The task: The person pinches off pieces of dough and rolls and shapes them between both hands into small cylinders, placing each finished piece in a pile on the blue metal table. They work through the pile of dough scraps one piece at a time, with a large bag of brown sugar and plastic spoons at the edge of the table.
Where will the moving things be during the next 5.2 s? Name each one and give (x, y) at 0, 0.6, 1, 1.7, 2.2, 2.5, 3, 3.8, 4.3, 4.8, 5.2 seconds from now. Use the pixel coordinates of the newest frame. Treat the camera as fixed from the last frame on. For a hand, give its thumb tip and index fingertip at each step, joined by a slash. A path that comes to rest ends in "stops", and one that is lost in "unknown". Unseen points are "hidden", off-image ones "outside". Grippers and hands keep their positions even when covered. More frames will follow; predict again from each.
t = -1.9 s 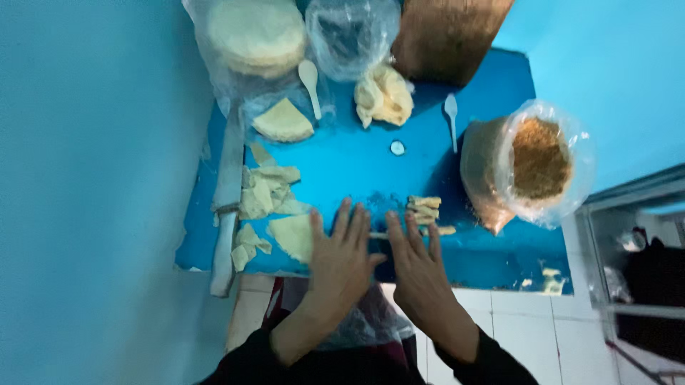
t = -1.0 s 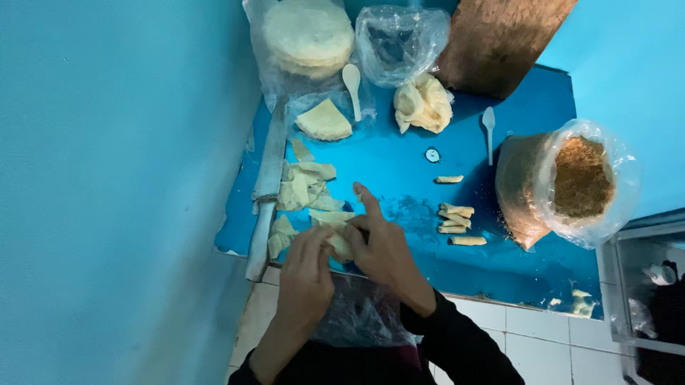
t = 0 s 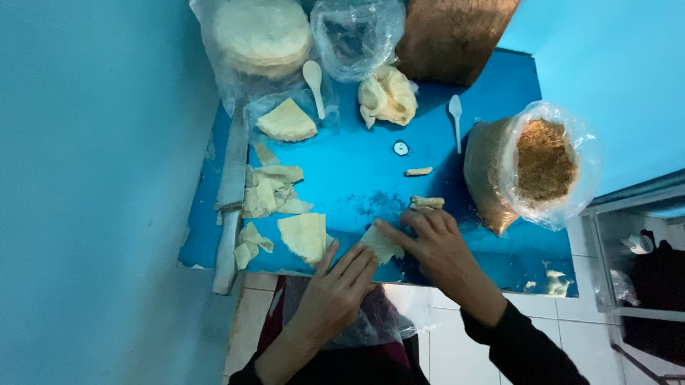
left hand: (373, 287)/(373, 261) (363, 282)/(371, 260) (357, 286)/(364, 259) (357, 286)/(362, 260) (359, 255)/(347, 255) (359, 256)/(349, 256) (365, 263)/(366, 251) (364, 251)/(369, 239) (367, 244)/(369, 239) (357, 250)/(362, 241) (360, 262)/(362, 252)
right hand: (408, 245)/(381, 224) (406, 245)/(382, 227) (535, 178)/(526, 162) (513, 176)/(541, 134) (374, 250)/(372, 231) (403, 258)/(389, 225) (405, 258)/(409, 215) (377, 251)/(369, 203) (391, 246)/(389, 211) stops

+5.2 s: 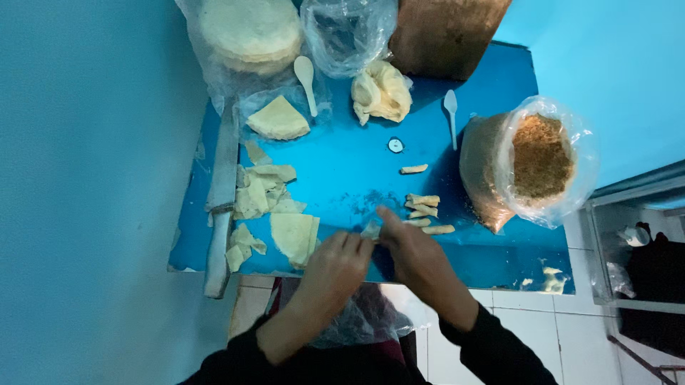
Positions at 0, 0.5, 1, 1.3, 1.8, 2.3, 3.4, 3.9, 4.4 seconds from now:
pale pastry wrapper: (371, 231) (378, 222) (405, 192) (412, 182) stops
pale pastry wrapper: (292, 235) (292, 235) (292, 235) (292, 235) (306, 232) (306, 234) (363, 222) (365, 220) (370, 226)
left hand: (356, 260)/(359, 250) (385, 252)/(370, 205) (308, 244)/(300, 218) (303, 249)/(297, 222) (313, 244)/(307, 221) (310, 240)/(309, 236) (347, 246)/(347, 241) (369, 226)/(356, 222) (365, 229)/(352, 216)
right hand: (385, 248)/(382, 212) (406, 257)/(388, 203) (410, 194)/(435, 154) (388, 214)/(376, 179) (331, 216)/(338, 173) (325, 230)/(334, 184) (378, 226)/(379, 193) (377, 225)/(383, 194) (377, 223)/(384, 185)

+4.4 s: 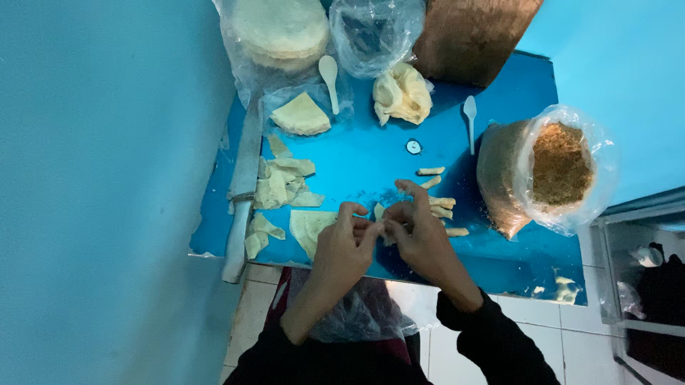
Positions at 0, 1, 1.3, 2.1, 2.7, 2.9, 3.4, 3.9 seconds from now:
left hand: (377, 229)/(364, 216) (354, 243)/(360, 224) (364, 254)/(365, 238) (367, 261)/(370, 237) (365, 262)/(369, 239) (362, 258)/(367, 238) (350, 237)/(346, 232) (364, 244)/(352, 234)
right hand: (388, 224)/(398, 187) (408, 220)/(422, 176) (391, 232)/(394, 194) (401, 229)/(369, 210) (406, 224)/(373, 206) (405, 212)/(386, 186) (541, 172)/(558, 141) (548, 168)/(569, 133)

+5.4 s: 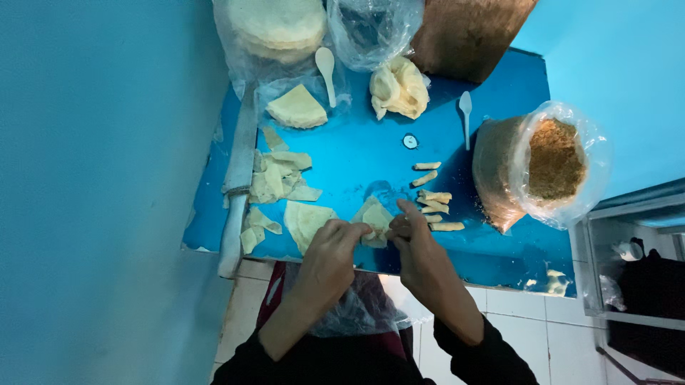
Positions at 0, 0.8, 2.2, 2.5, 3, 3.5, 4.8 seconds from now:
left hand: (348, 248)/(366, 230) (358, 230)/(365, 222) (353, 237)/(353, 224) (375, 226)/(373, 191) (362, 249)/(356, 220) (353, 239)/(352, 219) (356, 219)/(353, 218)
right hand: (396, 243)/(401, 204) (376, 229)/(374, 184) (389, 222)/(383, 188) (391, 237)/(387, 201) (424, 196)/(430, 163) (518, 178)/(548, 151) (402, 225)/(400, 195)

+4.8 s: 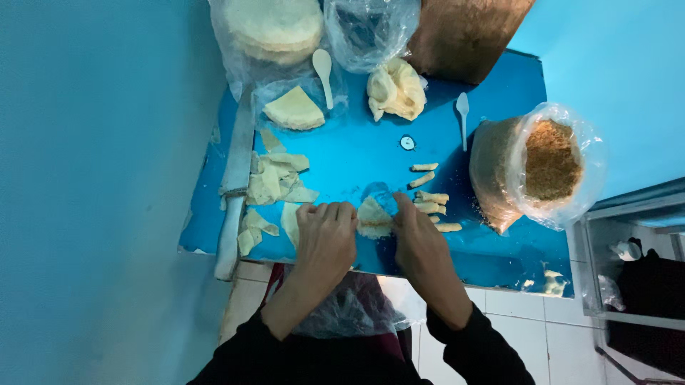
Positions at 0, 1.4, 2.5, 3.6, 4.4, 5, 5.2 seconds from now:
pale pastry wrapper: (374, 218) (373, 213) (370, 199) hidden (396, 174) stops
pale pastry wrapper: (291, 222) (291, 222) (291, 222) (397, 171) (380, 233) (377, 231) (373, 232)
left hand: (354, 220)/(352, 219) (358, 221)/(361, 219) (366, 215)/(364, 183) (303, 215)/(305, 198) (367, 272)/(371, 246) (361, 267)/(367, 244) (359, 267)/(363, 244)
right hand: (400, 226)/(398, 196) (381, 232)/(379, 202) (386, 221)/(380, 185) (409, 191)/(422, 157) (397, 229)/(372, 207) (410, 216)/(405, 207) (522, 184)/(514, 167)

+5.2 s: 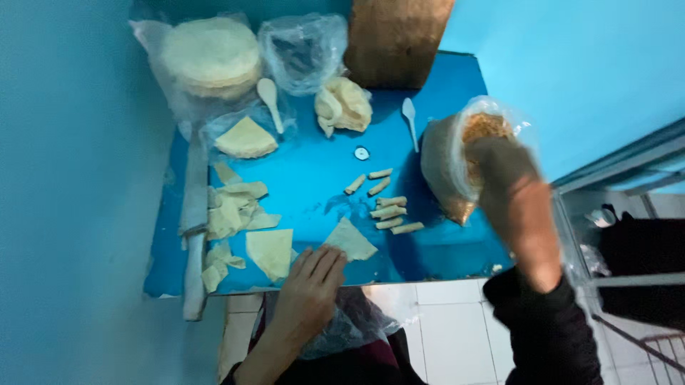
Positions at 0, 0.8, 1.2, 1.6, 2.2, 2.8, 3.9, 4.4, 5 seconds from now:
left hand: (342, 280)/(343, 256) (335, 256)/(321, 250) (336, 255)/(325, 253) (342, 254)/(334, 252) (332, 272)/(354, 245) (344, 249)/(349, 244) (336, 253)/(340, 244) (353, 262)/(342, 227) (277, 229)/(273, 227)
right hand: (478, 174)/(467, 159) (446, 177)/(446, 165) (364, 251)/(353, 226) (383, 251)/(377, 213) (383, 253)/(372, 211) (358, 246)/(351, 201) (368, 243)/(358, 213) (378, 261)/(358, 224) (391, 206)/(382, 165)

